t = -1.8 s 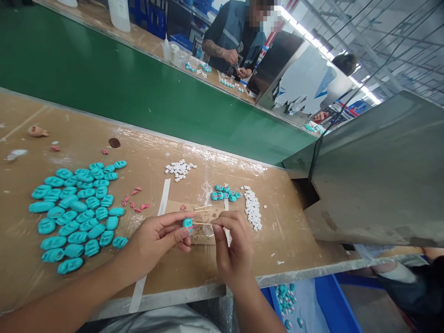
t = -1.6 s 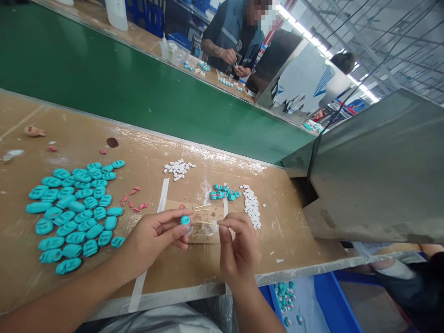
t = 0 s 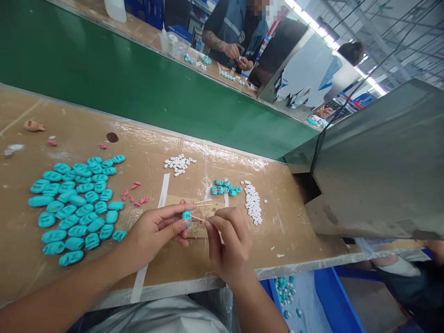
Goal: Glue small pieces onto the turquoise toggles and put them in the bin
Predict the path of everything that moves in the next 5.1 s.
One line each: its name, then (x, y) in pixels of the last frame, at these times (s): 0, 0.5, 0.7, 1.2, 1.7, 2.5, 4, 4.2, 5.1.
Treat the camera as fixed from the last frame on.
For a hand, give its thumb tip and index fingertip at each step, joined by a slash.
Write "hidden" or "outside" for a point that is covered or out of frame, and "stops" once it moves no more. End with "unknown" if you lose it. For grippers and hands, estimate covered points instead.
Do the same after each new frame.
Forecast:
turquoise toggle: (187, 216) (171, 195) (172, 196) (177, 201) (186, 215) (189, 221) (189, 233) (188, 238) (217, 235)
small white piece: hidden hidden hidden hidden (226, 218) (198, 227) (190, 237) (189, 241) hidden
left hand: (191, 221)/(196, 207) (183, 198)/(177, 189) (183, 204)/(175, 188) (187, 206)/(182, 194) (191, 221)/(193, 206) (194, 231)/(198, 212) (191, 234)/(203, 233) (187, 236)/(202, 236) (197, 241)/(202, 216)
right hand: (210, 223)/(204, 226) (197, 222)/(199, 229) (211, 219)/(215, 211) (249, 206)/(245, 208) (228, 218)/(223, 222) (203, 232)/(194, 227) (190, 242)/(196, 214) (185, 247)/(178, 220) (214, 238)/(216, 225)

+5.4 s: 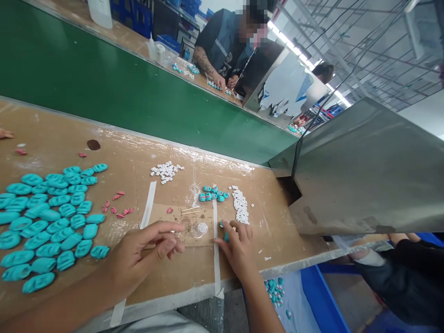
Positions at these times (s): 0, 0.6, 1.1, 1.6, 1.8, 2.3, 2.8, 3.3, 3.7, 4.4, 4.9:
turquoise toggle: (226, 237) (233, 238) (243, 239) stops
turquoise toggle: hidden (221, 198) (176, 240) (152, 202) (157, 206) (167, 219) (170, 226) (170, 227) (165, 212) (165, 213) (169, 222)
wooden toothpick: hidden hidden hidden (179, 234) (179, 234) (192, 225) (186, 227) (186, 227) (178, 226) hidden hidden
left hand: (177, 237)/(181, 234) (167, 230)/(176, 232) (174, 240)/(184, 227) (157, 202)/(157, 193) (164, 208)/(161, 199) (179, 226)/(175, 214) (181, 235)/(179, 222) (180, 235)/(178, 222) (174, 219)/(169, 209) (175, 222)/(171, 212) (176, 230)/(177, 217)
right hand: (221, 232)/(224, 221) (220, 202)/(218, 198) (177, 252)/(172, 239) (186, 238)/(177, 234) (191, 234)/(179, 236) (212, 225)/(203, 227) (202, 227)/(192, 230) (203, 232)/(192, 232) (183, 237)/(174, 230) (238, 208)/(233, 214) (228, 209)/(221, 209)

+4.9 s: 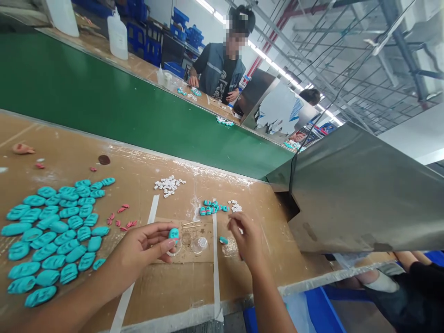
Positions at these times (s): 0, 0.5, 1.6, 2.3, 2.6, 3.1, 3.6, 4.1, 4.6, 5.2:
turquoise toggle: (173, 234) (171, 237) (170, 252) (230, 254) (226, 254) stops
turquoise toggle: hidden hidden hidden hidden hidden (208, 212) (171, 235) (168, 228) (173, 237) (174, 241)
small white piece: hidden (181, 244) (174, 255) hidden hidden hidden hidden hidden hidden hidden
left hand: (178, 243)/(178, 231) (180, 247)/(182, 230) (178, 257)/(181, 249) (177, 243)/(179, 242) (177, 245)/(180, 245) (182, 243)/(180, 243) (177, 240)/(180, 227) (176, 235)/(176, 224) (179, 246)/(182, 229) (180, 249)/(183, 234)
right hand: (228, 224)/(221, 224) (189, 246)/(176, 243) (176, 260)/(171, 239) (226, 257)/(227, 246) (224, 241)/(223, 231) (208, 214)/(210, 210) (177, 265)/(180, 235) (190, 247)/(183, 247) (202, 239)/(193, 241) (195, 243)/(185, 244)

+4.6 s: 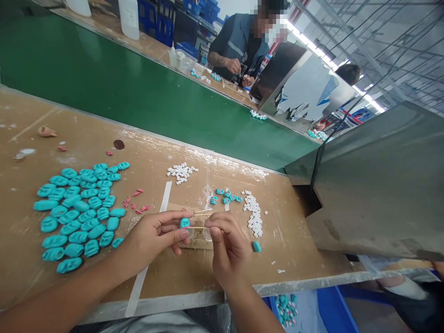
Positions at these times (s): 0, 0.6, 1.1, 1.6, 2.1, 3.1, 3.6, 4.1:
turquoise toggle: (185, 223) (186, 227) (176, 207) (181, 213) (182, 214) (185, 224) (187, 225) (187, 237)
wooden toothpick: (198, 228) (194, 230) (190, 233) hidden hidden hidden hidden hidden
small white piece: hidden hidden hidden hidden hidden (191, 228) (187, 229) (186, 238)
left hand: (191, 232)/(193, 216) (191, 236)/(195, 221) (187, 212)/(182, 203) (191, 219)/(187, 208) (192, 221)/(189, 211) (190, 234)/(194, 215) (188, 232)/(196, 218) (185, 236)/(198, 235)
right hand: (215, 228)/(205, 229) (207, 232)/(197, 232) (195, 234)/(193, 225) (247, 210)/(242, 211) (245, 210)/(241, 213) (192, 230)/(191, 231) (190, 231)/(189, 231) (190, 240)/(189, 216)

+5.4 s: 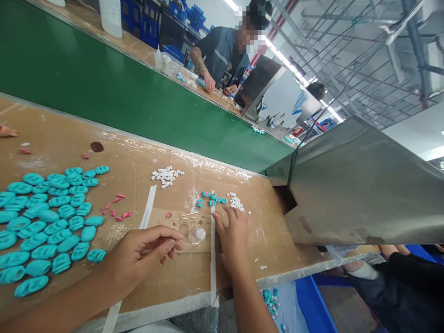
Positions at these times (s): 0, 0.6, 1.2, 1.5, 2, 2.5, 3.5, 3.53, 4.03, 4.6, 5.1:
turquoise toggle: (212, 203) (180, 233) (162, 214) (166, 220) (170, 226) (171, 228) (162, 216) (162, 216) (164, 219) (173, 232) (171, 233)
wooden toothpick: hidden hidden (176, 236) (182, 233) (183, 229) (182, 229) hidden hidden hidden hidden hidden
left hand: (176, 240)/(182, 242) (179, 240)/(184, 220) (170, 217)/(168, 208) (175, 227)/(173, 214) (180, 235)/(177, 221) (178, 238)/(176, 222) (174, 219)/(165, 211) (173, 219)/(165, 211) (172, 224)/(168, 215) (179, 238)/(178, 225) (179, 242)/(179, 226)
right hand: (216, 212)/(219, 210) (182, 239)/(180, 230) (180, 241)/(171, 239) (195, 233)/(187, 236) (196, 231)/(188, 236) (191, 232)/(182, 236) (234, 208)/(229, 210) (233, 208)/(228, 210) (231, 206)/(227, 208) (187, 233)/(177, 227) (192, 239)/(180, 225)

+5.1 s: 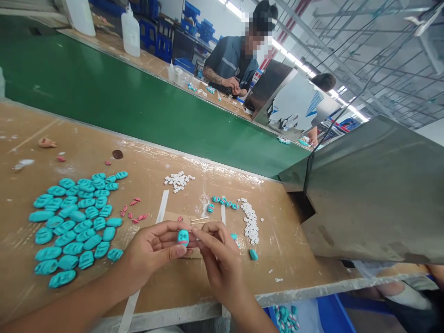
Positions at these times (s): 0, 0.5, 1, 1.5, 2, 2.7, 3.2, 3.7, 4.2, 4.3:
turquoise toggle: (183, 237) (156, 201) (161, 201) (172, 215) (182, 236) (177, 231) (179, 232) (184, 236) stops
small white piece: hidden hidden (223, 226) (224, 229) (191, 245) (183, 244) (183, 248) (193, 242) (185, 240) (186, 241)
left hand: (191, 246)/(190, 230) (167, 202)/(163, 196) (169, 207)/(166, 196) (180, 220)/(178, 209) (187, 247)/(187, 231) (184, 238)/(184, 225) (187, 241)/(189, 225) (189, 245)/(195, 228) (183, 243)/(196, 223) (183, 244)/(198, 226)
right hand: (203, 244)/(192, 230) (232, 223)/(228, 218) (227, 227)/(223, 230) (225, 230)/(224, 232) (186, 253)/(191, 250) (187, 255)/(181, 237) (191, 255)/(180, 243) (195, 248)/(190, 245) (192, 245)/(184, 244) (194, 244)/(187, 249)

